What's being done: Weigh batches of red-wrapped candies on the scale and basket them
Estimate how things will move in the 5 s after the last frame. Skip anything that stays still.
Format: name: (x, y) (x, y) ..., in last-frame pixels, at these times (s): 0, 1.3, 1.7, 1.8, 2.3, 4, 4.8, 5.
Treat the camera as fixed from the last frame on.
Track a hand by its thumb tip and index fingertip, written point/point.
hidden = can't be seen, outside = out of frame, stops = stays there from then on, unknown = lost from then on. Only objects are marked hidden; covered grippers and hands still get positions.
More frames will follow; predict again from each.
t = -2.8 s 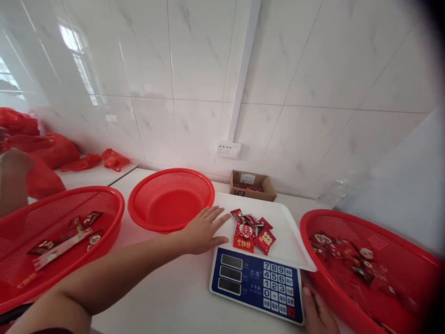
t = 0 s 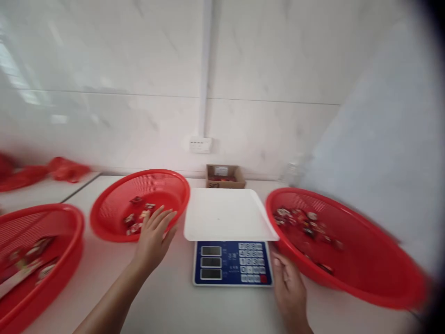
bunch of red-wrapped candies: hidden hidden hidden hidden hidden (218, 214) (226, 212) (228, 212)
right hand: (277, 263)/(273, 258) (284, 215)/(289, 207) (308, 255)/(302, 239) (307, 257)/(300, 236) (311, 232)/(303, 224) (290, 243)/(288, 236) (248, 199)/(245, 195) (244, 203)/(243, 197)

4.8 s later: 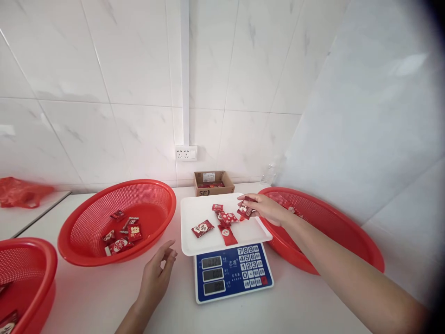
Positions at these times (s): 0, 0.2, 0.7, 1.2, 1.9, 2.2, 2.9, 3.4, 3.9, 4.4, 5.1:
bunch of red-wrapped candies: (221, 219) (222, 219) (218, 221) (209, 225) (225, 229) (223, 230) (217, 227) stops
small orange-red candy: hidden hidden hidden hidden hidden hidden hidden (228, 213) (225, 203) (222, 212) (229, 208)
left hand: (175, 253)/(174, 243) (176, 253)/(175, 243) (176, 253)/(176, 243) (176, 255)/(177, 245) (178, 255)/(179, 248) (178, 256)/(180, 248) (178, 254)/(178, 253) stops
right hand: (241, 203)/(237, 200) (238, 208)/(235, 202) (232, 223)/(228, 211) (199, 232)/(201, 211) (245, 232)/(241, 221) (223, 238)/(225, 216) (211, 236)/(210, 215) (231, 223)/(226, 215) (225, 205)/(224, 201) (221, 212)/(220, 213) (233, 206)/(230, 209)

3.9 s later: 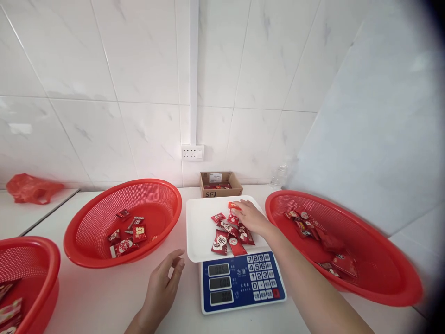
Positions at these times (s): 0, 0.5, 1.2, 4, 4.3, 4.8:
small orange-red candy: (234, 206) (230, 216) (238, 212) hidden hidden (307, 329)
left hand: (183, 261)/(183, 254) (184, 262)/(185, 256) (181, 262)/(183, 256) (239, 229)/(233, 221) (248, 228)/(239, 215) (252, 247)/(245, 226)
right hand: (234, 209)/(231, 204) (229, 216)/(228, 216) (243, 210)/(239, 213) unknown

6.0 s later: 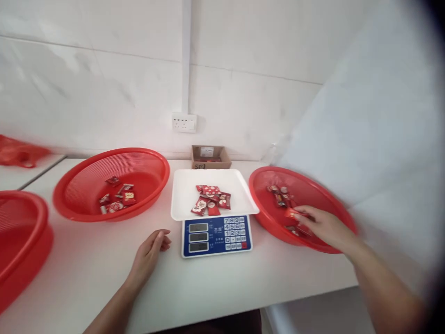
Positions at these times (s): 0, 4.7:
bunch of red-wrapped candies: (207, 197) (140, 191)
left hand: (164, 232)/(170, 234) (155, 172)/(151, 179)

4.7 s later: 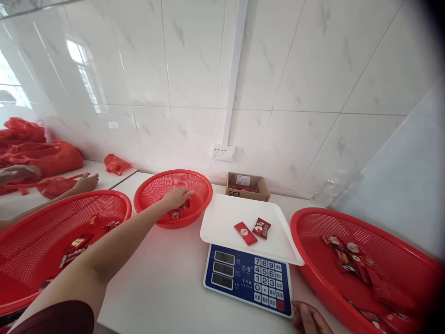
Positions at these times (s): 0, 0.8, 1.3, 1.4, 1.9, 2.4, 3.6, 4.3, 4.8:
bunch of red-wrapped candies: (179, 204) (170, 208) stops
pair of red candy packets: (253, 230) (263, 234) (201, 194) (186, 200) hidden hidden hidden hidden hidden
red and gold candy packet: hidden hidden hidden hidden hidden hidden (356, 273) (264, 219) (254, 228)
small red and black candy: hidden hidden hidden hidden hidden hidden (366, 271) (231, 225) (231, 225)
left hand: (194, 190)/(190, 196) (274, 242)/(265, 233) (210, 193)/(205, 193) (194, 194)/(190, 191) (196, 217)/(199, 211) (196, 234)/(203, 230) (203, 238)/(207, 227) (203, 237)/(206, 226) (202, 234)/(204, 222)

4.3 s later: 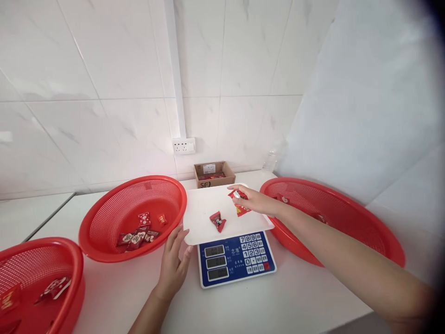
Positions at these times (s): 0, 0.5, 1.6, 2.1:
red and gold candy packet: (240, 203) (232, 213) stops
left hand: (189, 246)/(189, 232) (187, 243)/(185, 228) (181, 236)/(177, 223) (181, 236)/(178, 225)
right hand: (233, 199)/(228, 189) (231, 205)/(227, 197) (300, 225)/(295, 214) unknown

